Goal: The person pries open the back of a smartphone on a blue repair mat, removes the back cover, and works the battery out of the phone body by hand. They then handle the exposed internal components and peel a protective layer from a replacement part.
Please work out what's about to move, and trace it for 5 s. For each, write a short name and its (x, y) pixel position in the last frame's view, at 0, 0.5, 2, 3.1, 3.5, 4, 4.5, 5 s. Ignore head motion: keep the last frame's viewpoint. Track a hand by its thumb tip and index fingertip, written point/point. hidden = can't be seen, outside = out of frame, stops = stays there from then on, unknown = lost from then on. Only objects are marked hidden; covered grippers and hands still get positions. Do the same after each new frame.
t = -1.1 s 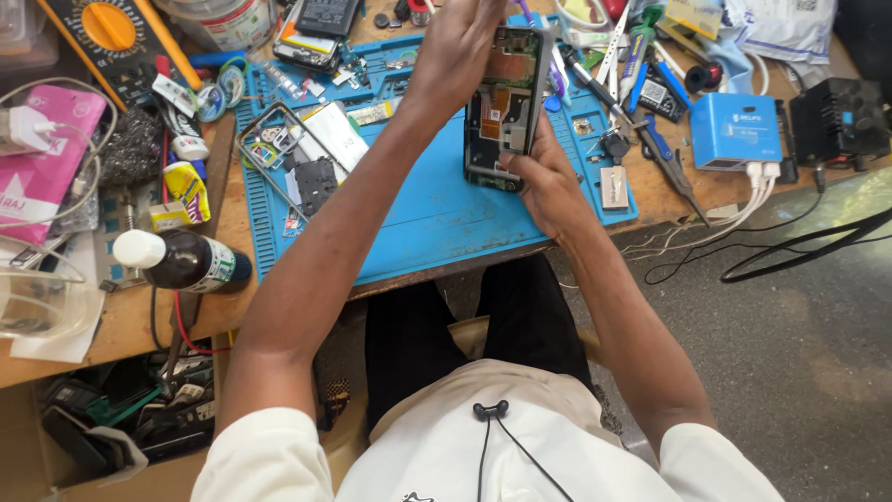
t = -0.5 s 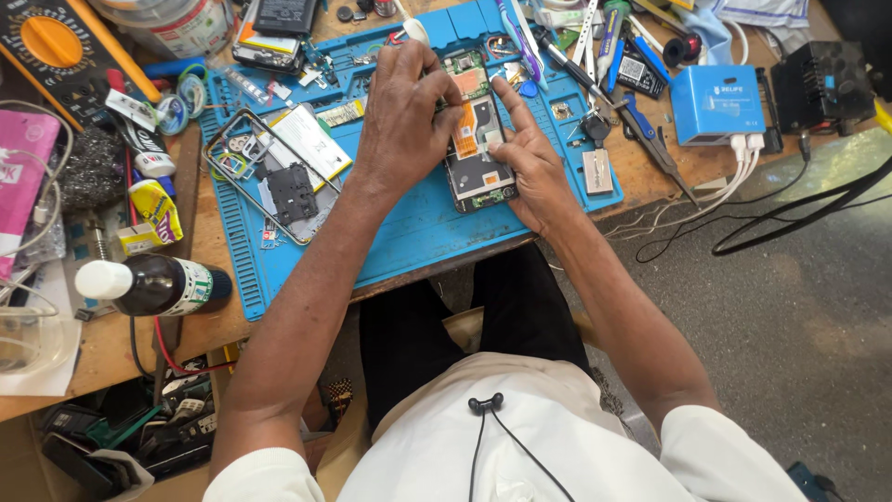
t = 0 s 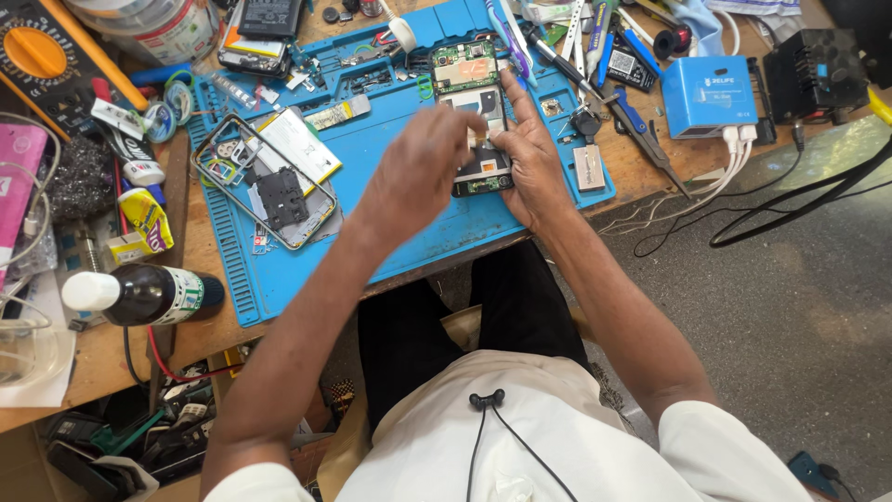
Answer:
black smartphone chassis: (471, 114) (481, 116) (344, 135) (371, 139) (362, 147) (382, 168) (402, 172) (394, 173)
silver-backed display panel with orange flex cable: hidden hidden (505, 101) (562, 109) (612, 52) (525, 96) (503, 97) (488, 106)
left hand: (463, 154)/(476, 133) (460, 182)/(470, 154) (316, 132)/(315, 64) (346, 150)/(330, 75) (331, 156)/(338, 82) (321, 109)/(365, 99) (416, 180)/(404, 118) (481, 203)/(493, 196)
right hand: (492, 137)/(504, 71) (518, 117)/(493, 87) (496, 153)/(499, 76) (532, 150)/(586, 89) (640, 69)/(641, 20) (575, 76)/(507, 55) (562, 88)/(482, 73) (547, 98)/(478, 81)

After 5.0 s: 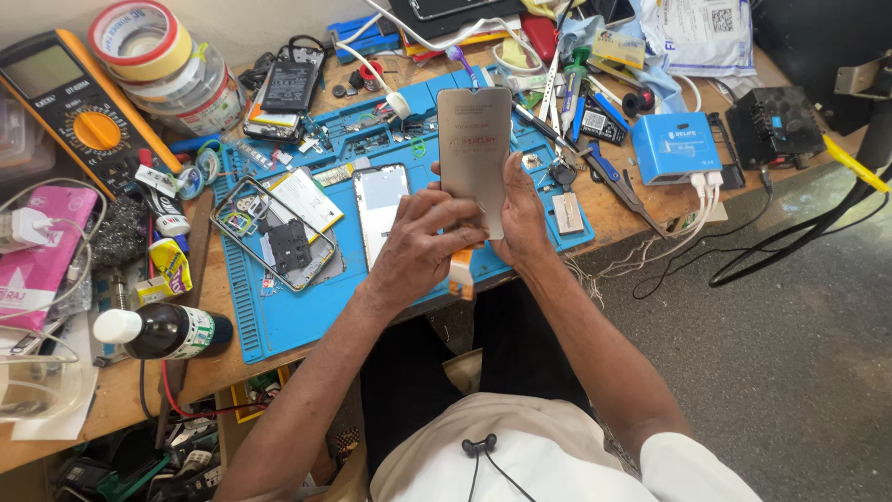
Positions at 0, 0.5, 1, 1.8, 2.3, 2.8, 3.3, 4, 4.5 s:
silver-backed display panel with orange flex cable: (474, 163) (469, 167) (457, 174) (451, 168) (451, 169) (451, 170) (454, 169) (452, 169) (445, 176)
left hand: (471, 248)/(482, 241) (472, 223)/(465, 184) (456, 168)/(449, 163) (451, 181)/(434, 156) (442, 171)/(416, 152) (449, 183)/(451, 171) (455, 196)/(455, 182) (448, 183)/(424, 137) (441, 172)/(434, 157)
right hand: (524, 155)/(465, 142) (515, 154)/(463, 150) (494, 155)/(455, 148) (450, 201)/(464, 146) stops

